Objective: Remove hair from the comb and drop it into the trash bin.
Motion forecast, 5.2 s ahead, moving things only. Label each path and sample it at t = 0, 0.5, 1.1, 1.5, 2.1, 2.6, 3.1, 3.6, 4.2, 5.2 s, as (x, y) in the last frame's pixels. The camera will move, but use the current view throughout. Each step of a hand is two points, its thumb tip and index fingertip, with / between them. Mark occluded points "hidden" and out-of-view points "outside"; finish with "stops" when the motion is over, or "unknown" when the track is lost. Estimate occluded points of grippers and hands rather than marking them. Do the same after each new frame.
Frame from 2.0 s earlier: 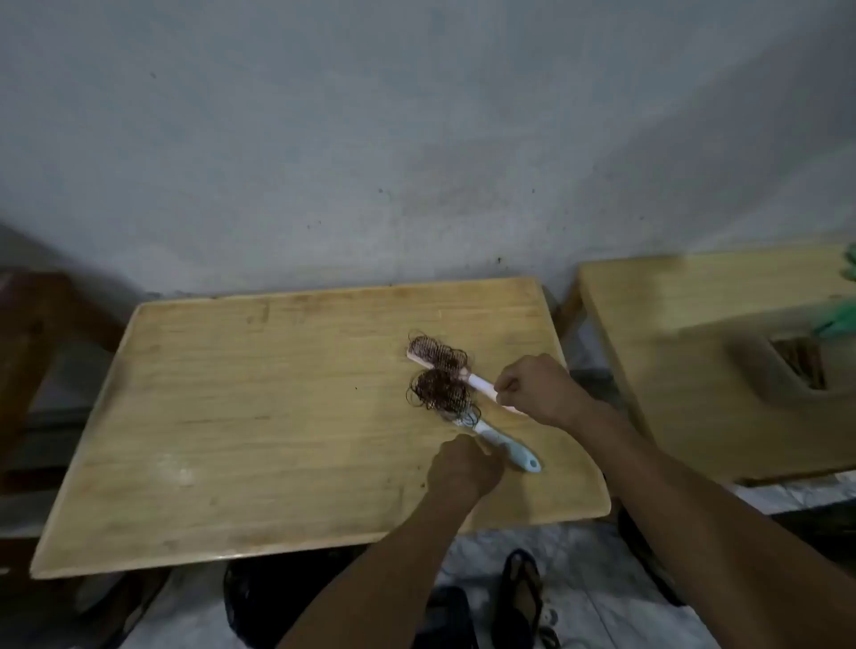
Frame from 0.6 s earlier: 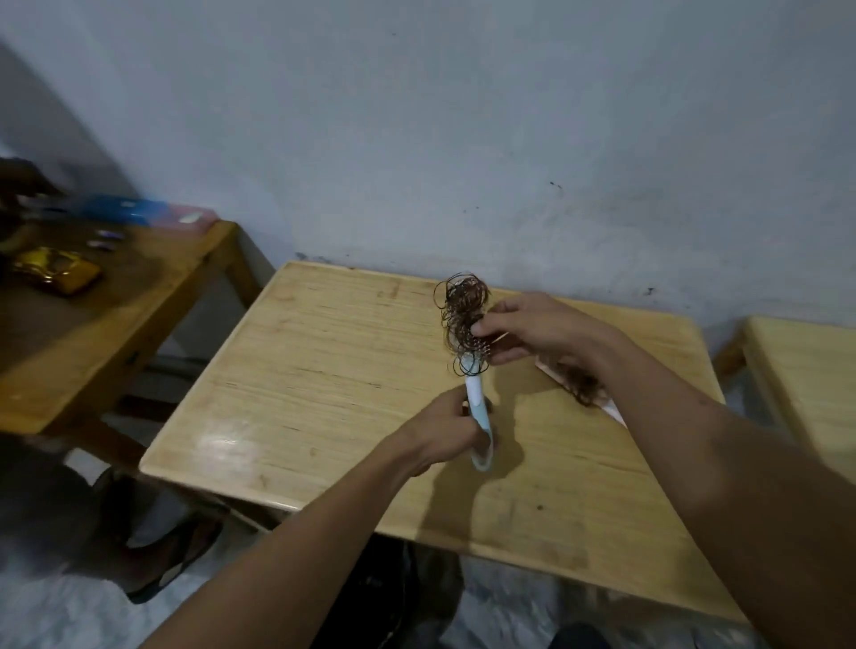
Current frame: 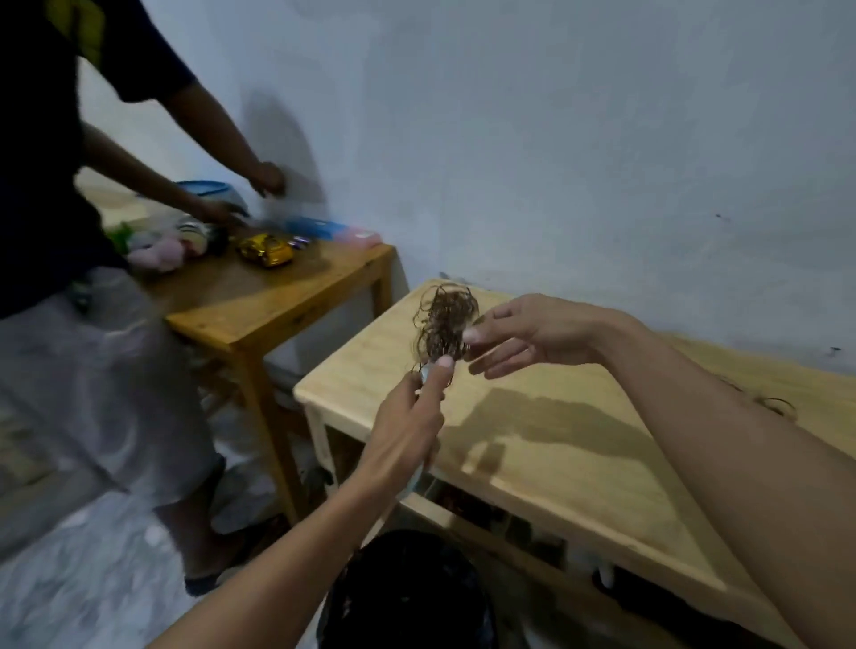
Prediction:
light blue hairbrush: (429, 371) (330, 522) (333, 602) (335, 584) (324, 566) (351, 576) (302, 571) (298, 551) (341, 568) (339, 561)
left hand: (448, 355)/(450, 386) (342, 538)/(318, 556) (340, 623)/(305, 622) (340, 602)/(304, 611) (330, 574)/(301, 603) (351, 605)/(341, 601) (294, 600)/(292, 603) (299, 577)/(301, 578) (337, 584)/(331, 596) (339, 579)/(330, 593)
right hand: (467, 341)/(465, 348) (398, 521)/(409, 512) (393, 546)/(394, 553) (461, 498)/(457, 501) (425, 539)/(421, 543) (402, 511)/(403, 515) (460, 492)/(458, 505) (445, 552)/(445, 561) (390, 516)/(391, 515) (394, 538)/(398, 506)

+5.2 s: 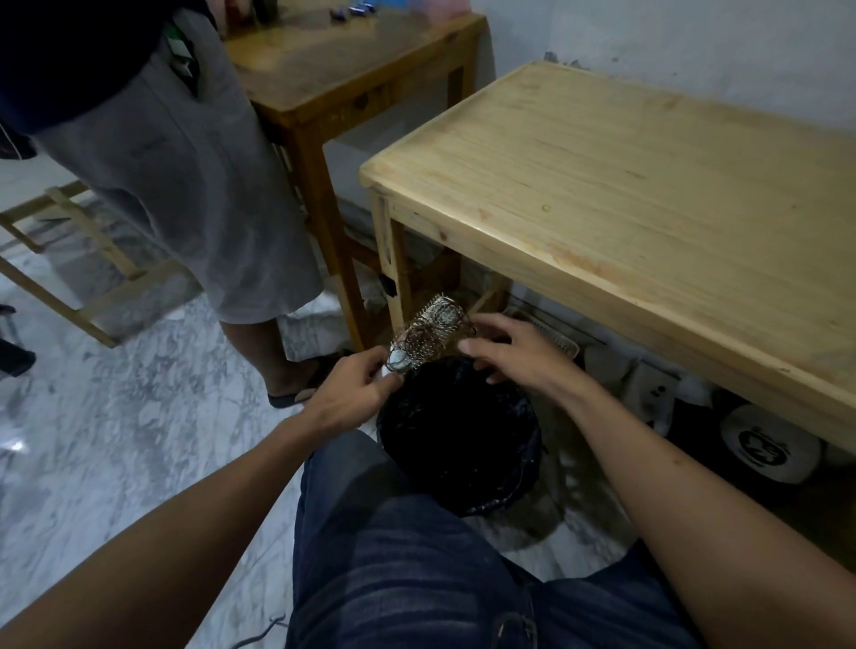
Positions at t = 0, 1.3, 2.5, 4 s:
right hand: (460, 344)/(465, 318) (469, 320)/(468, 322) (469, 331)/(468, 326) (500, 375)/(495, 357)

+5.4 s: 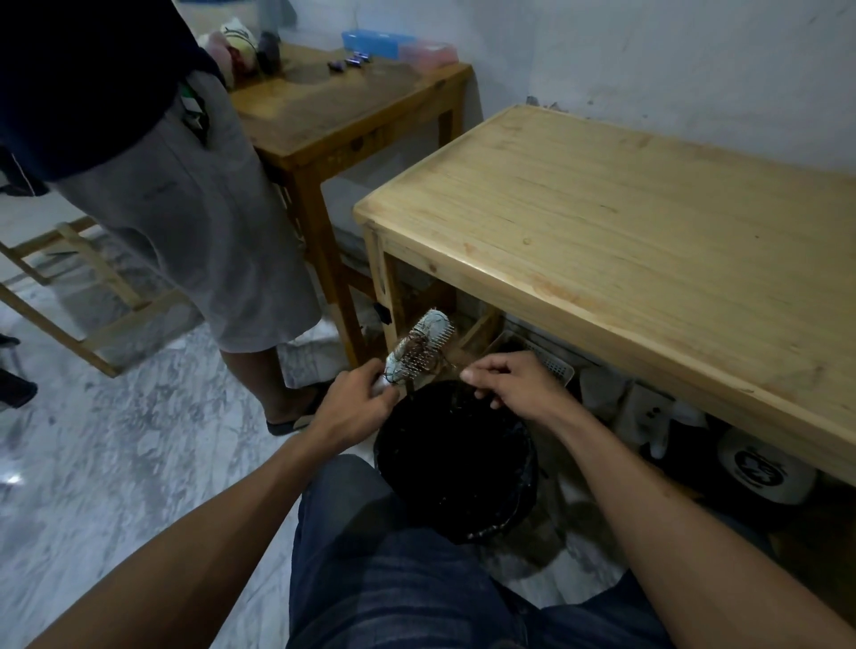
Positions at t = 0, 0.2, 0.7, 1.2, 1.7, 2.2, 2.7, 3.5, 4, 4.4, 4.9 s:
light blue hairbrush: (400, 365) (369, 356) (406, 363) (379, 352) (411, 357) (398, 353) (416, 354) (420, 355) (388, 344) (415, 352) (400, 358)
left hand: (396, 385)/(390, 391) (372, 379)/(372, 382) (405, 381)/(403, 385) (383, 366)/(388, 369) (414, 370)/(415, 375) (394, 374)/(400, 375) (414, 375)/(417, 368) (403, 379)/(405, 368) (379, 365)/(383, 366) (402, 376)/(406, 375) (381, 384)/(386, 390)
right hand: (464, 374)/(462, 375) (488, 380)/(484, 385) (438, 374)/(441, 357) (482, 399)/(481, 401) (430, 375)/(443, 347) (488, 378)/(487, 388) (437, 379)/(438, 383) (427, 368)/(432, 369) (475, 394)/(471, 393) (435, 374)/(432, 374) (453, 375)/(458, 367)

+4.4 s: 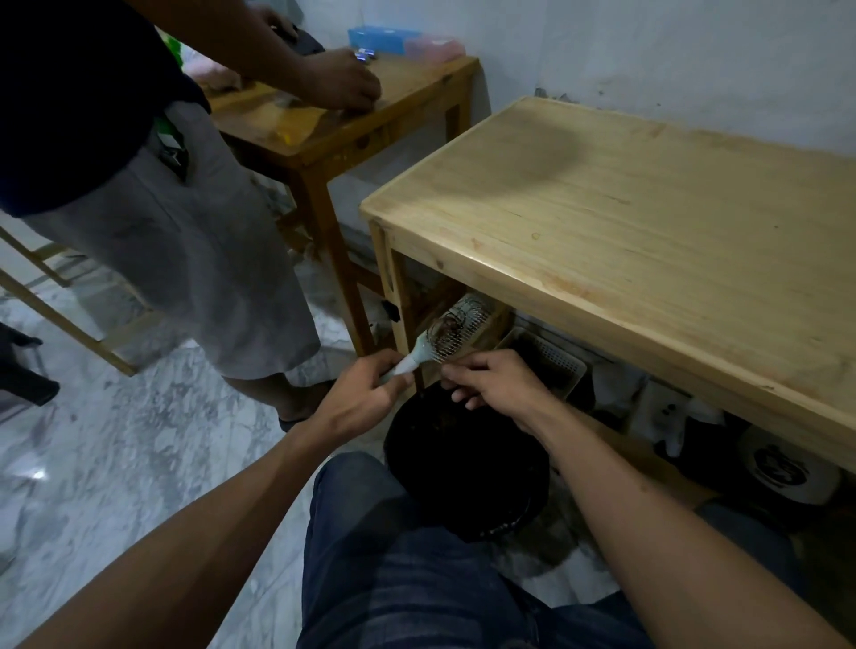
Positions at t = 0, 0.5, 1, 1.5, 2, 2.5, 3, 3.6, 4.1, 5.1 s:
light blue hairbrush: (424, 349) (409, 355) (409, 375) (398, 365) (406, 365) (402, 365) (409, 369) (387, 370) (404, 366) (389, 351)
left hand: (410, 373)/(415, 372) (390, 381)/(395, 387) (390, 395)/(394, 404) (376, 394)/(381, 399) (387, 392)/(390, 397) (383, 387)/(389, 390) (392, 393)/(394, 392) (373, 392)/(377, 394) (385, 391)/(389, 397) (380, 384)/(379, 397)
right hand: (444, 371)/(441, 372) (463, 373)/(467, 364) (491, 341)/(486, 341) (529, 360)/(524, 368) (487, 396)/(492, 371) (466, 368)/(462, 367) (453, 369)/(456, 349) (513, 323)/(510, 338) (477, 361)/(475, 359) (502, 384)/(494, 379)

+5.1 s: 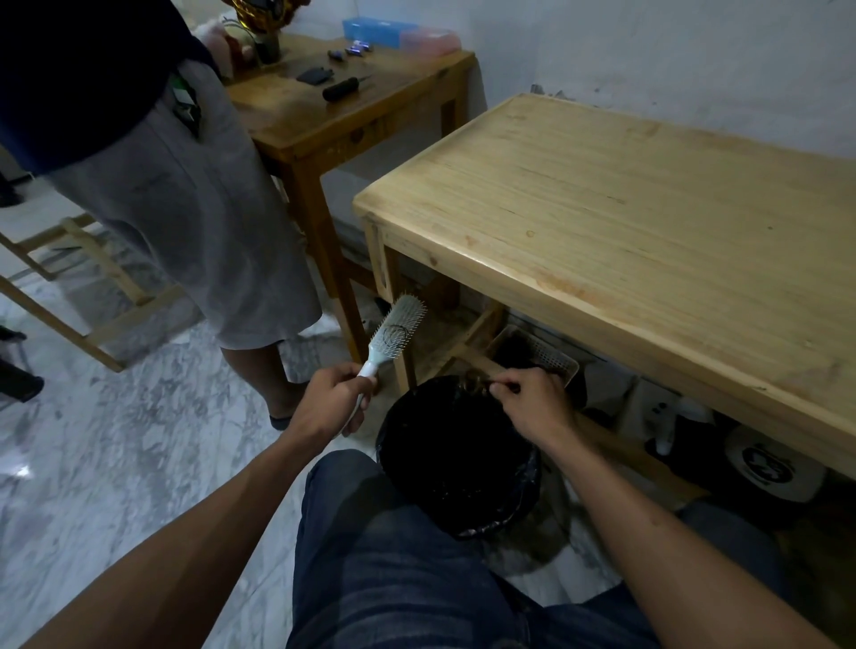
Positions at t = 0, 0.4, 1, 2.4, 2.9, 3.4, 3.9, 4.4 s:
light blue hairbrush: (381, 349) (413, 355) (396, 357) (410, 370) (407, 371) (372, 369) (415, 389) (416, 392)
left hand: (371, 382)/(370, 395) (399, 383)/(402, 387) (380, 381)/(386, 382) (392, 394)/(397, 391) (394, 391)/(393, 393) (361, 391)/(363, 391) (394, 408)/(389, 408) (390, 412)/(390, 410)
right hand: (494, 382)/(487, 377) (452, 370)/(464, 342) (468, 358)/(466, 351) (471, 341)/(471, 346) (492, 329)/(486, 331) (509, 345)/(505, 345) (470, 363)/(471, 347) (478, 352)/(472, 355)

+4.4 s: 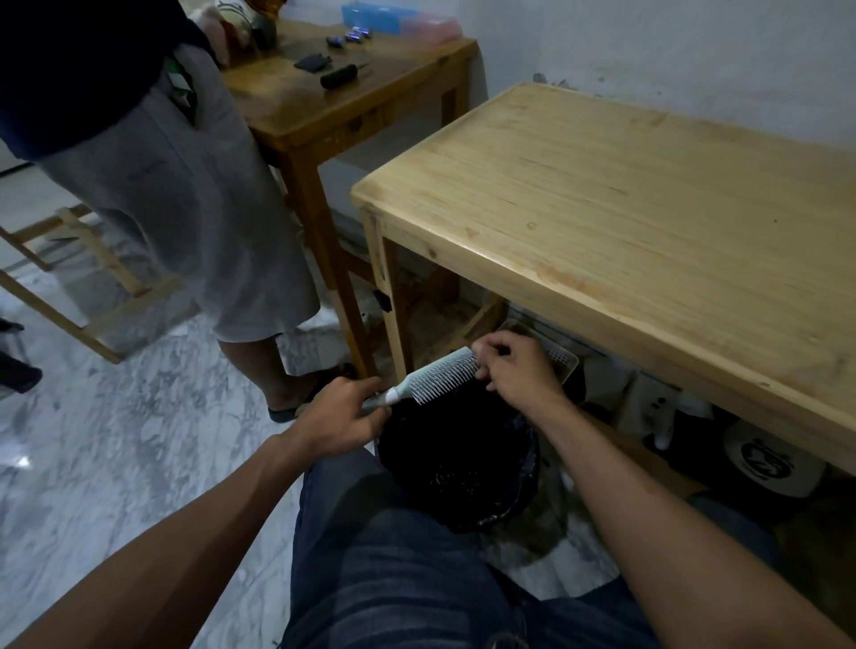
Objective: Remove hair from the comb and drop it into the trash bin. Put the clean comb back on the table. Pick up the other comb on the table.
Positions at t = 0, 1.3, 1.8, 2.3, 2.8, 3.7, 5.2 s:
light blue hairbrush: (415, 385) (374, 355) (378, 196) (651, 75) (672, 89) (733, 31) (701, 93)
left hand: (388, 406)/(388, 403) (365, 389)/(368, 386) (384, 274)/(384, 237) (604, 148)/(587, 135) (628, 147)/(611, 142) (701, 131)/(668, 114) outside/(834, 217)
right hand: (477, 345)/(472, 348) (411, 334)/(420, 330) (443, 164)/(450, 162) (668, 100)/(659, 113) (662, 116)/(663, 124) (758, 98)/(748, 110) outside

